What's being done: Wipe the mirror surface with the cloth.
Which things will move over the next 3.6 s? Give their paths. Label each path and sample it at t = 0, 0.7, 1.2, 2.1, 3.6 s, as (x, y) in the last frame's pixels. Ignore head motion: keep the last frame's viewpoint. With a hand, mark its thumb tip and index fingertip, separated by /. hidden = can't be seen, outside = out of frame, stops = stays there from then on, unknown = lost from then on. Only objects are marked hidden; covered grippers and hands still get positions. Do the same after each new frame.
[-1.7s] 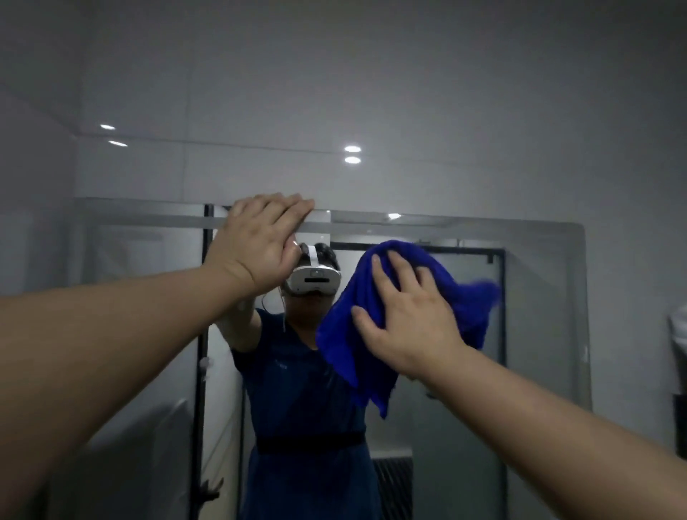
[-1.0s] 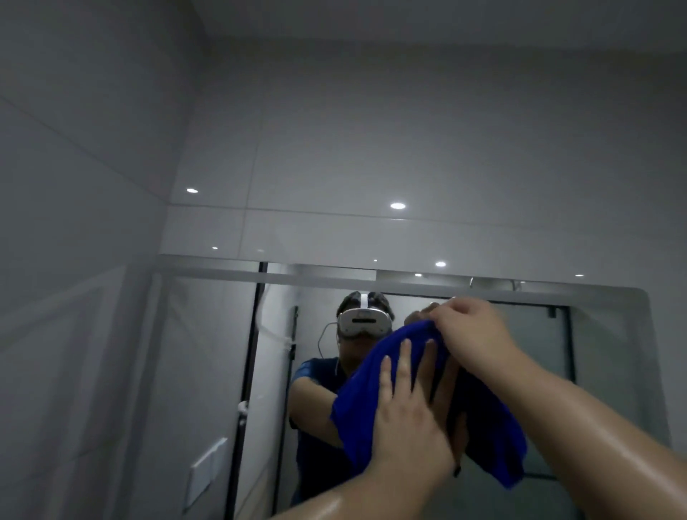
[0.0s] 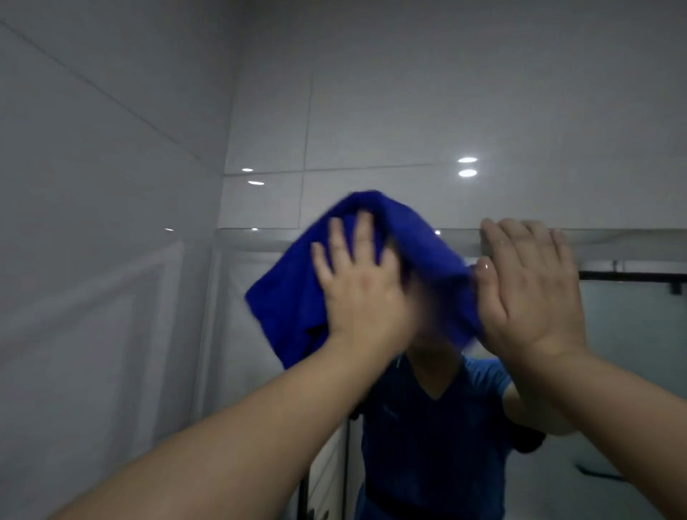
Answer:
blue cleaning cloth: (360, 273) (253, 261) (383, 292) (354, 457) outside
left hand: (419, 276)/(393, 231) (285, 259)/(262, 232) (387, 311)/(402, 262) (383, 510)/(386, 449) outside
right hand: (489, 262)/(495, 226) (481, 272)/(494, 225) (486, 272)/(496, 225) (408, 341)/(391, 293) (350, 457)/(326, 399)

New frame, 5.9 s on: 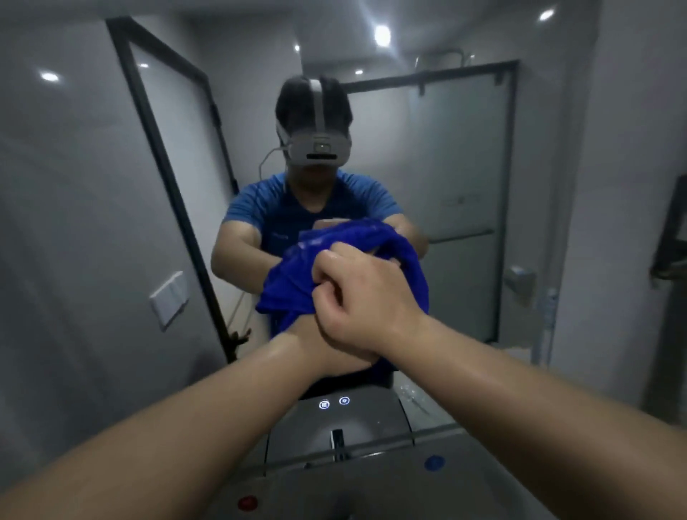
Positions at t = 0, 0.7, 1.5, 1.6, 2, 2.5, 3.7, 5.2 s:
blue cleaning cloth: (338, 268) (372, 369) (525, 255) (525, 181) (410, 340) hidden (495, 98) (382, 19)
left hand: (375, 332)/(372, 295) (319, 234)/(333, 226) (360, 190)/(368, 138) (360, 191)/(367, 140) (357, 193)/(366, 141) (354, 191)/(366, 140) (348, 193)/(363, 144) (197, 105)/(175, 28)
right hand: (326, 283)/(329, 284) (372, 360)/(378, 344) (546, 224)/(545, 222) (532, 150)/(545, 150) (408, 331)/(416, 317) unknown

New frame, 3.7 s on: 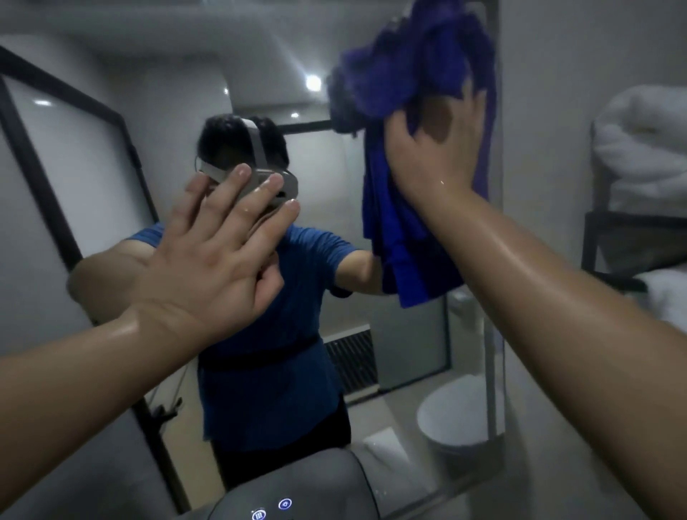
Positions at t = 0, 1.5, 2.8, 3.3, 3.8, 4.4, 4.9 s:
blue cleaning cloth: (419, 145) (286, 60) (287, 77) (470, 92) (289, 95) (319, 81) (317, 94)
left hand: (265, 252)/(280, 195) (36, 154)/outside (33, 154)/outside (35, 154)/outside (41, 156)/outside outside (328, 2)/outside
right hand: (398, 106)/(415, 85) (176, 15)/outside outside outside outside outside outside

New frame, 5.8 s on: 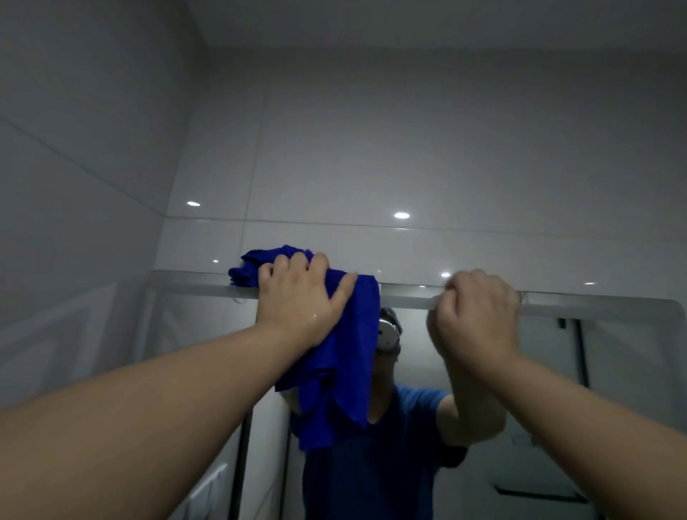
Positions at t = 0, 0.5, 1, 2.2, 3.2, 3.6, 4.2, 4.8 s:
blue cleaning cloth: (327, 338) (312, 338) (202, 327) (265, 335) (305, 338) (184, 349) (125, 513) (159, 334)
left hand: (351, 272)/(320, 275) (346, 292)/(319, 277) (227, 269)/(210, 274) (294, 278)/(279, 275) (325, 286)/(305, 275) (193, 312)/(179, 281) (123, 494)/(138, 474) (179, 316)/(181, 305)
right hand: (449, 296)/(448, 302) (412, 282)/(417, 303) (414, 285)/(419, 302) (421, 285)/(422, 307) (422, 293)/(423, 301) (380, 313)/(385, 289) (234, 400)/(235, 349) (232, 395)/(235, 344)

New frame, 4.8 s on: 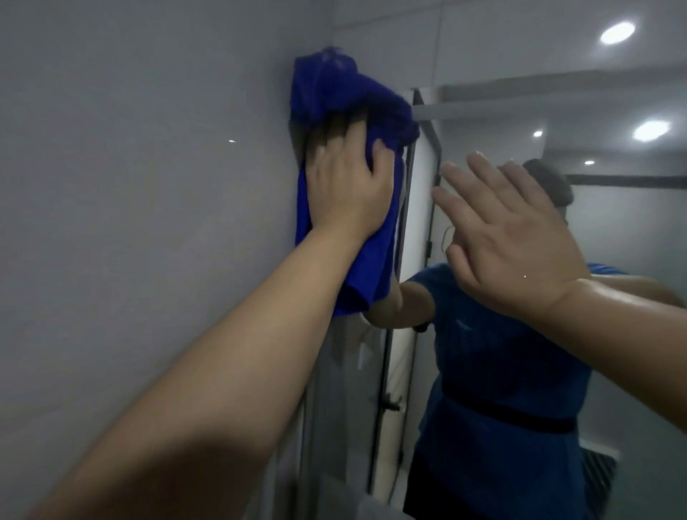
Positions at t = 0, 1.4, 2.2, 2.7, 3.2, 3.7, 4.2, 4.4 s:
blue cleaning cloth: (349, 172) (314, 515) outside outside outside outside outside outside
left hand: (372, 147)/(368, 138) (338, 511)/(335, 503) unknown

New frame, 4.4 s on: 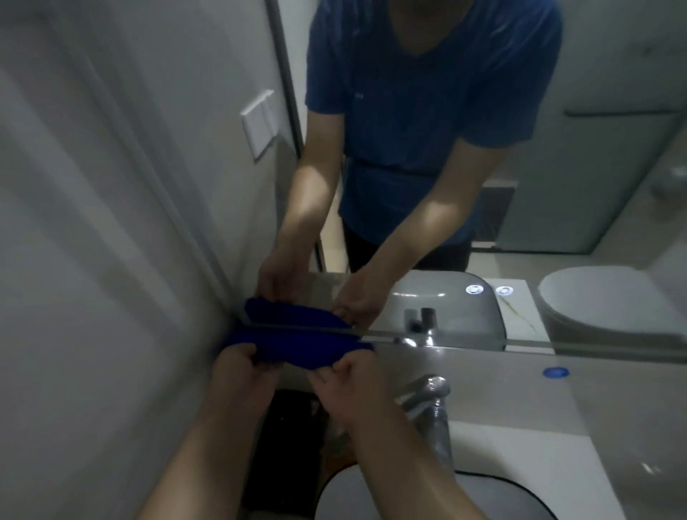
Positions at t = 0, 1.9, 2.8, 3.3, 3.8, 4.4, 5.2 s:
blue cleaning cloth: (295, 345) (628, 362) outside outside outside hidden hidden
left hand: (259, 350)/(255, 333) (608, 377)/(578, 348) outside outside outside outside outside
right hand: (335, 378)/(331, 342) (682, 386)/(669, 351) outside outside outside unknown

